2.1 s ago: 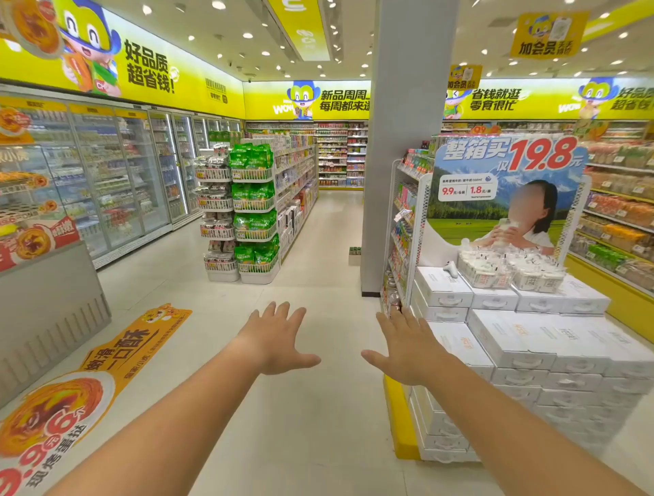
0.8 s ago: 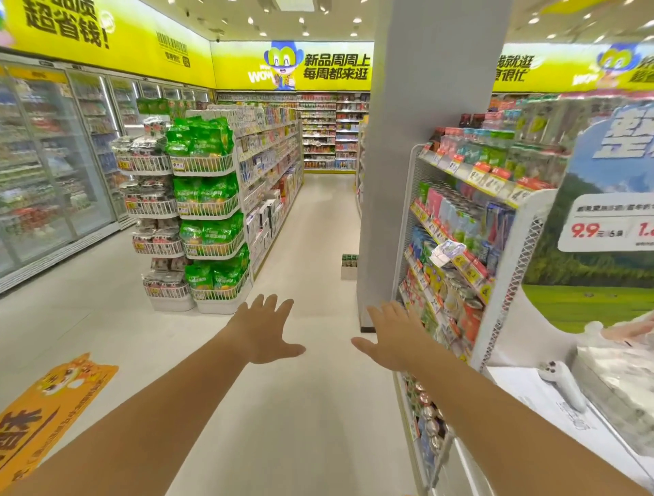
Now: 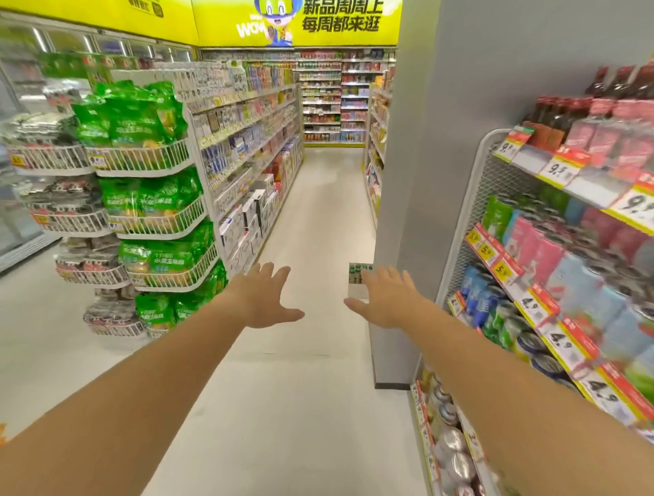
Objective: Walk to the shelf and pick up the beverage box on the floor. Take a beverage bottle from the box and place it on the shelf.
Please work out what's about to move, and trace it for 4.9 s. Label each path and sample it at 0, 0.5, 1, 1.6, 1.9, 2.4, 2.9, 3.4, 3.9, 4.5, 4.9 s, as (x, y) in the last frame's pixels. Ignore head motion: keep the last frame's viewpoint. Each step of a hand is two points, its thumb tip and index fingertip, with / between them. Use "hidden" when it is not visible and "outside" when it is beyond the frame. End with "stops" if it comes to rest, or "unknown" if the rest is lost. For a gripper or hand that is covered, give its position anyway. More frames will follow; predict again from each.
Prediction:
left hand: (303, 311)/(287, 264) (293, 205)/(286, 183) (308, 185)/(307, 173) (332, 177)/(339, 171) (341, 186)/(350, 183) (355, 207)/(367, 206) (358, 245)/(369, 244) (354, 268)/(364, 268) (356, 273)/(359, 273) (355, 273)/(359, 273) (356, 264)/(358, 265)
right hand: (347, 298)/(365, 269) (323, 209)/(336, 196) (329, 188)/(340, 184) (346, 182)/(358, 182) (351, 193)/(364, 196) (359, 215)/(371, 219) (361, 251)/(370, 256) (359, 276)/(367, 282) (359, 278)/(366, 281) (360, 278)/(366, 279) (361, 274)/(366, 273)

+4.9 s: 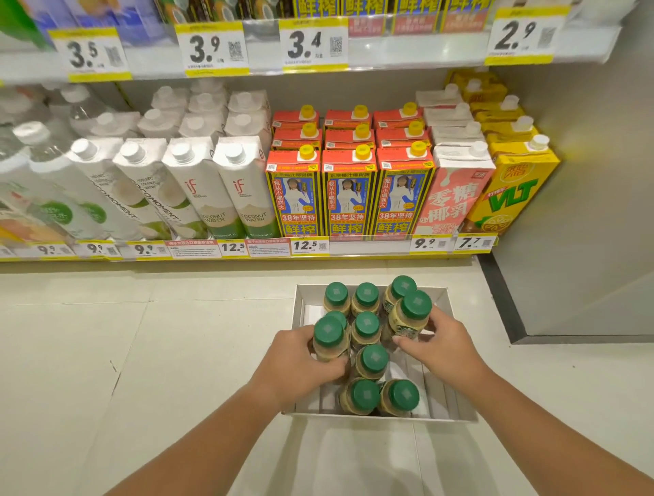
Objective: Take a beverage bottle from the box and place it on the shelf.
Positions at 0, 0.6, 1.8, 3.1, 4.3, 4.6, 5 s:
green-capped Starbucks coffee bottle: (330, 341) (342, 59) hidden outside outside outside outside
green-capped Starbucks coffee bottle: (410, 316) (457, 109) hidden outside outside outside outside
left hand: (347, 362)/(339, 352) (355, 83)/(361, 53) unknown
right hand: (395, 342)/(401, 314) (439, 164)/(441, 124) unknown

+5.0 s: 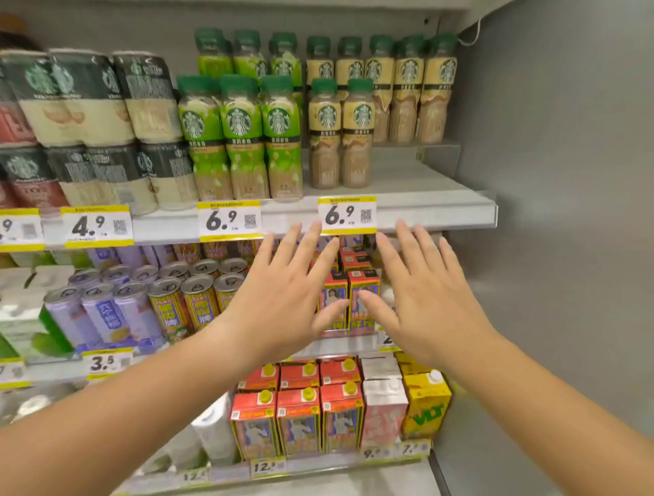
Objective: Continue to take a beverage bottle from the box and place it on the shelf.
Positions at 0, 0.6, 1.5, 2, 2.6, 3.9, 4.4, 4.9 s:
green-capped Starbucks coffee bottle: hidden outside outside (294, 472) (330, 125) (410, 124) (396, 128) (389, 132)
green-capped Starbucks coffee bottle: hidden outside outside (356, 456) (409, 115) (438, 130) (425, 131) (422, 130)
left hand: (347, 301)/(327, 246) outside/(290, 471) outside (308, 494)/(302, 452) (363, 134)/(344, 126) (411, 155)/(406, 154) (406, 164)/(384, 160) (379, 163)/(370, 156)
right hand: (363, 291)/(382, 240) outside/(357, 455) outside (349, 479)/(358, 461) (406, 155)/(400, 126) (428, 141)/(435, 126) (418, 159)/(422, 147) (418, 159)/(419, 147)

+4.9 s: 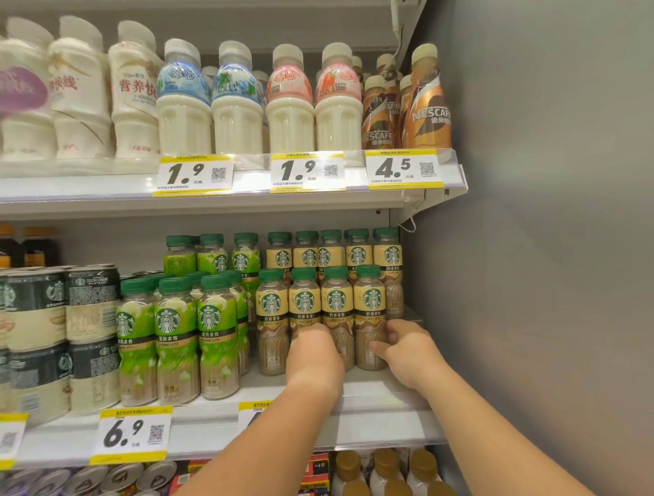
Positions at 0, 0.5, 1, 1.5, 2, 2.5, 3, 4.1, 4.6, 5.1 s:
green-capped Starbucks coffee bottle: (370, 317) (353, 317) (245, 302) stops
green-capped Starbucks coffee bottle: outside outside outside outside outside outside outside outside (226, 329) (268, 332)
green-capped Starbucks coffee bottle: outside outside outside outside outside outside outside outside (304, 376) (323, 330)
left hand: (328, 351)/(320, 343) (344, 359)/(314, 358) outside/(283, 420) outside outside outside outside outside (239, 342)/(236, 323) (282, 333)/(275, 316)
right hand: (372, 345)/(376, 328) (365, 341)/(383, 326) (316, 491)/(357, 416) outside outside outside outside outside (319, 373)/(314, 363) (322, 323)/(326, 325)

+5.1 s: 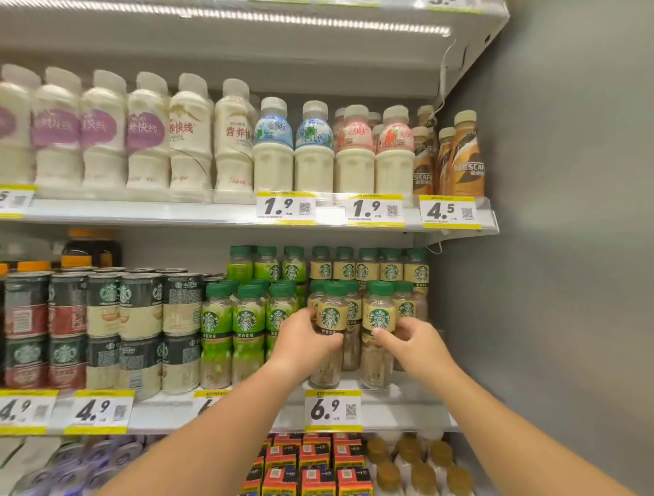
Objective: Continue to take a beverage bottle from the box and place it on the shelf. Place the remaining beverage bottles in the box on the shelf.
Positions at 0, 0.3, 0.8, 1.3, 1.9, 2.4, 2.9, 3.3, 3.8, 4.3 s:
green-capped Starbucks coffee bottle: (329, 334) (323, 337) (322, 333) (317, 334) stops
green-capped Starbucks coffee bottle: (378, 335) (366, 339) (353, 336) (348, 336) stops
left hand: (341, 336)/(335, 321) (335, 335)/(329, 329) (331, 363)/(317, 368) (326, 362)/(308, 367) (312, 473)/(289, 412) outside outside outside outside outside
right hand: (375, 329)/(376, 331) (362, 331)/(365, 328) (345, 354)/(352, 344) (342, 353)/(352, 344) (346, 453)/(364, 399) outside outside outside outside outside

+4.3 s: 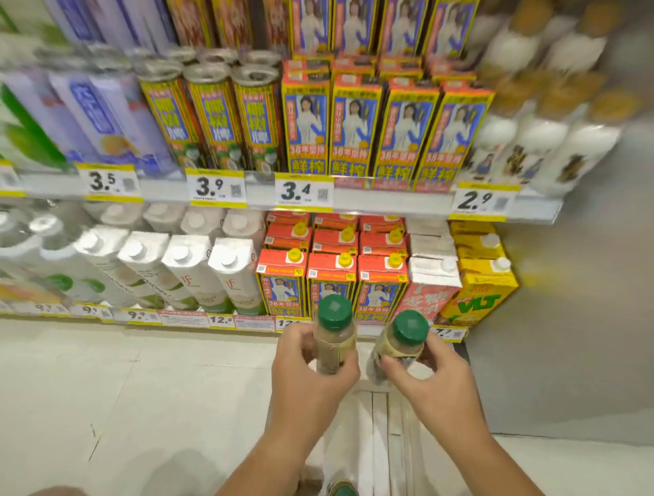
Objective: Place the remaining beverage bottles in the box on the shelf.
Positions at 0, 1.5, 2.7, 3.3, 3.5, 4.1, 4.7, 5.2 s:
green-capped Starbucks coffee bottle: (334, 339) outside outside outside outside outside outside outside
green-capped Starbucks coffee bottle: (399, 346) outside outside outside stops
left hand: (355, 359)/(329, 340) outside outside outside outside outside outside outside
right hand: (384, 364)/(393, 341) outside outside outside outside outside outside outside

